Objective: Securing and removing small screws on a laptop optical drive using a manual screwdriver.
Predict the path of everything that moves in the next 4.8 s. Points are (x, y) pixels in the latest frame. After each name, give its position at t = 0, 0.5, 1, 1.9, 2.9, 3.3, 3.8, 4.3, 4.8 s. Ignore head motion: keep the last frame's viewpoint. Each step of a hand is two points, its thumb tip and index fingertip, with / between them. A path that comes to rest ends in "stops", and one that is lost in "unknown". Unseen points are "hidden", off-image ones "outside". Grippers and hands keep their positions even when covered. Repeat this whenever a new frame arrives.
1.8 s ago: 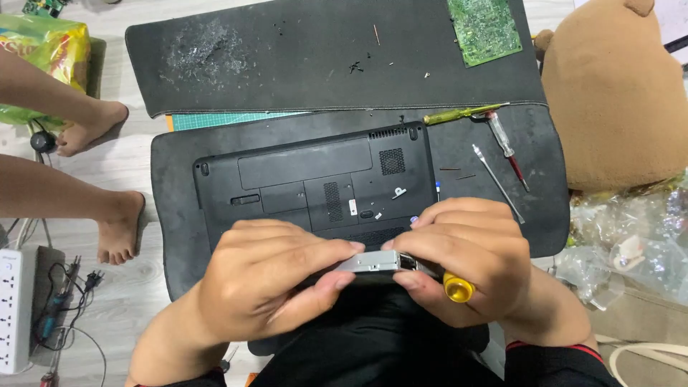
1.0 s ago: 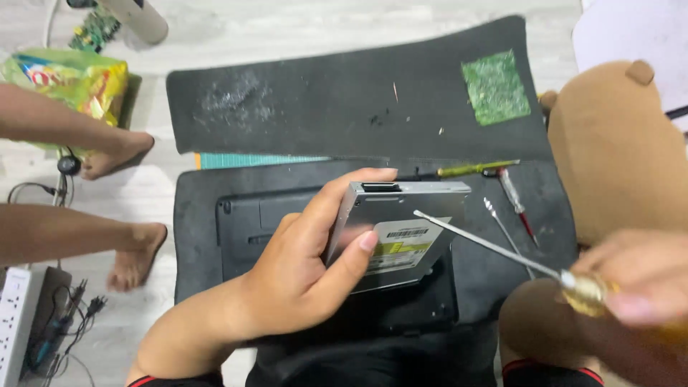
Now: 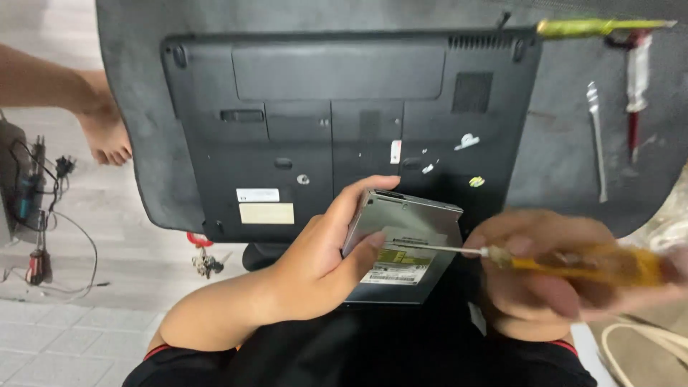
silver laptop optical drive: (404, 247) (405, 244) (404, 239) (400, 241) (391, 243) (387, 241) (413, 263) (408, 268) (528, 208)
yellow-handled screwdriver: (516, 261) (502, 263) (511, 286) (501, 295) (505, 318) (498, 306) (471, 328) hidden hidden
left hand: (376, 236)/(395, 183) (382, 239)/(398, 189) (383, 239)/(400, 191) (382, 244)/(399, 195) (367, 259)/(385, 200) (364, 255)/(378, 199) (382, 285)/(410, 223) (379, 288)/(407, 239) (237, 199)/(278, 101)
right hand: (621, 250)/(499, 249) (520, 300)/(532, 259) (534, 321)/(522, 285) (524, 327)/(517, 298) (534, 374)/(534, 327) (512, 336)/(517, 310) (486, 375)/(489, 342) unknown

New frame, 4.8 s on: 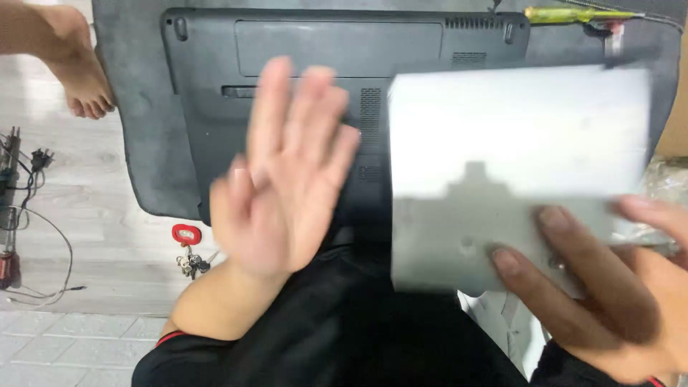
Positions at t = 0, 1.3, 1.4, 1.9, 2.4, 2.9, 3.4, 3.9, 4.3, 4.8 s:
silver laptop optical drive: (516, 177) (438, 159) (400, 187) (253, 151) (253, 149) (268, 148) (270, 154) (275, 154) (296, 160) (313, 160)
yellow-handled screwdriver: hidden (568, 170) (516, 169) (550, 110) (540, 108) (537, 114) (548, 121) stops
left hand: (263, 157)/(292, 80) (352, 194)/(365, 117) (361, 206)/(379, 164) (225, 163)/(215, 119) (225, 158)/(218, 117) (242, 159)/(237, 116) (245, 164)/(239, 123) (250, 163)/(245, 123) (268, 165)/(264, 122) (282, 173)/(280, 126)
right hand: (514, 270)/(497, 255) (481, 171)/(494, 126) (443, 181)/(443, 128) (537, 119)/(555, 71) (531, 112)/(537, 88) (526, 115)/(533, 108) (598, 126)/(603, 114) (512, 153)/(512, 149) (507, 178)/(515, 139) (478, 241)/(505, 159)

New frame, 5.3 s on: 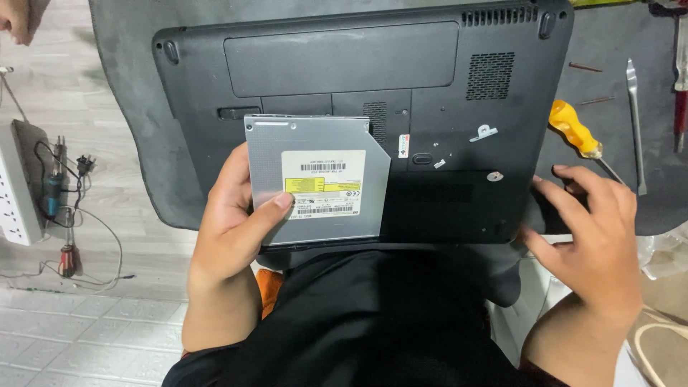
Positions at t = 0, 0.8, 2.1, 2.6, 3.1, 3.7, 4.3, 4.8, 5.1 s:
silver laptop optical drive: (317, 181) (273, 192) (269, 199) (415, 240) (454, 262) (445, 253) (433, 248) (444, 258) (441, 255)
black precision screwdriver with blue cap: hidden (536, 129) (550, 182) (677, 304) (525, 330) (506, 318) (471, 282) (476, 283) (466, 293)
left hand: (286, 195)/(284, 147) (242, 199)/(238, 148) (236, 207)/(237, 159) (377, 253)/(376, 195) (426, 271)/(438, 218) (423, 279)/(430, 217) (410, 267)/(412, 203) (420, 277)/(428, 212) (418, 276)/(425, 212)
right hand: (523, 223)/(538, 182) (525, 227)/(526, 184) (633, 173)/(598, 171) (645, 367)/(627, 347) (564, 371)/(538, 347) (508, 330)/(533, 357) (477, 309)/(498, 286) (497, 318)/(491, 280) (484, 368)/(488, 343)

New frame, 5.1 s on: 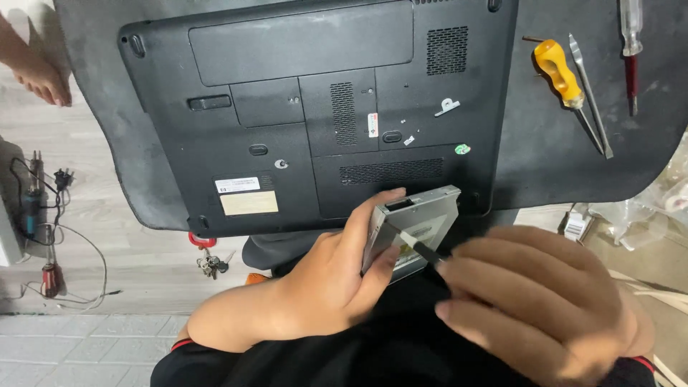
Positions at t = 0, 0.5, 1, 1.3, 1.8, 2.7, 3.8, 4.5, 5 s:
silver laptop optical drive: (414, 230) (411, 227) (409, 223) (406, 223) (402, 223) (403, 220) (403, 225) (402, 226) (397, 231)
black precision screwdriver with blue cap: (432, 256) (442, 268) (448, 284) (449, 278) (454, 282) (452, 273) (446, 277) (447, 288) (437, 284)
left hand: (393, 252)/(396, 190) (391, 256)/(394, 192) (389, 260)/(388, 196) (384, 261)/(386, 203) (383, 261)/(380, 204) (384, 259)/(379, 202) (384, 266)/(382, 202) (382, 263)/(380, 206) (378, 270)/(375, 213)
right hand: (454, 326)/(458, 304) (465, 330)/(448, 307) (453, 318)/(470, 313) (457, 303)/(462, 290) (466, 314)/(468, 305) (469, 289)/(473, 264) (448, 309)/(461, 298) (466, 318)/(485, 314) (469, 313)/(451, 313)

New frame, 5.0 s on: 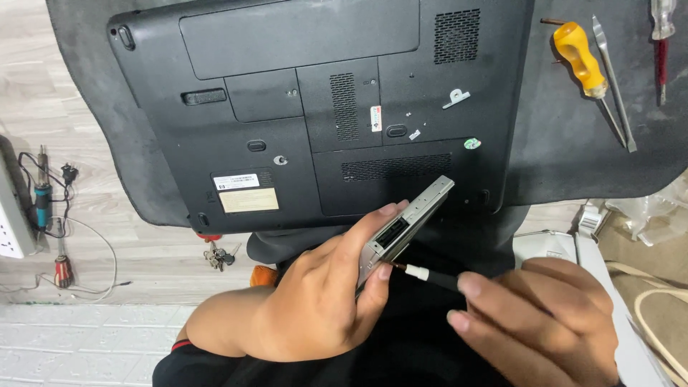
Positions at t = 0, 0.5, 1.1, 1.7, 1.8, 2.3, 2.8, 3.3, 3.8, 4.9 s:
silver laptop optical drive: (404, 228) (415, 236) (433, 261) (408, 297) (417, 298) (422, 292) (398, 270) (247, 201) (243, 184) (252, 181)
yellow-handled screwdriver: (587, 70) (587, 70) (587, 70) (587, 70) (587, 70) (587, 70) (587, 70) (587, 70) (599, 77) (474, 327)
black precision screwdriver with blue cap: (446, 282) (423, 318) (449, 317) (479, 317) (492, 314) (559, 132) (543, 117) stops
left hand: (384, 269)/(381, 209) (394, 275)/(394, 216) (405, 293)/(413, 231) (403, 311)/(429, 249) (399, 309)/(429, 250) (394, 292)/(420, 235) (373, 266)/(386, 208) (210, 196)/(189, 135) (207, 182)/(180, 129) (220, 177)/(191, 122)
right hand: (480, 314)/(461, 315) (430, 343)/(429, 346) (514, 342)/(524, 333) (429, 284)/(422, 266) (448, 302)/(441, 274) (527, 124)/(561, 96) (656, 93)/(664, 79) (663, 155)/(671, 140) (610, 134)/(625, 138) (465, 301)/(444, 251)

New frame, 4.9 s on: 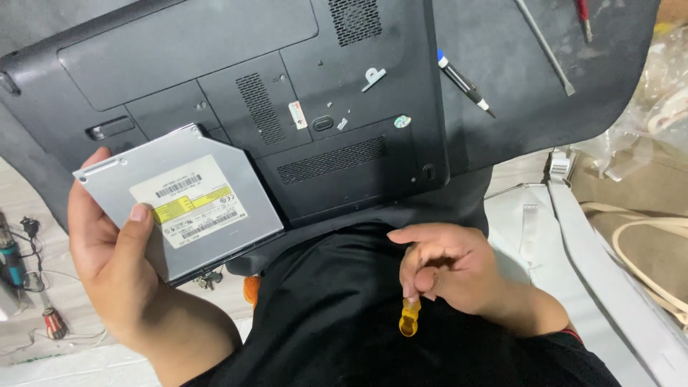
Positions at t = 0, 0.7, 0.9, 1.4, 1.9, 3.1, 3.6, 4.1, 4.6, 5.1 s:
silver laptop optical drive: (185, 204) (251, 225) (295, 249) (355, 266) (357, 258) (354, 248) (353, 269) (199, 226) (164, 200) (182, 185)
yellow-handled screwdriver: (410, 315) (371, 331) (458, 331) (389, 328) (384, 324) (403, 299) (462, 318) (633, 57) (530, 87) (482, 168)
left hand: (142, 210)/(101, 158) (211, 227)/(191, 166) (256, 244)/(276, 190) (337, 277)/(351, 233) (341, 275)/(354, 229) (344, 268)/(355, 225) (340, 281)/(349, 240) (162, 246)/(123, 187) (126, 207)/(37, 169) (202, 212)/(178, 213)
right hand: (418, 281)/(395, 235) (419, 320)/(397, 315) (469, 307)/(484, 282) (456, 319)/(441, 303) (457, 333)/(423, 311) (466, 359)/(456, 367) (550, 350)/(549, 314) (672, 114)/(655, 89) (525, 90)/(541, 96) (495, 195)/(475, 181)

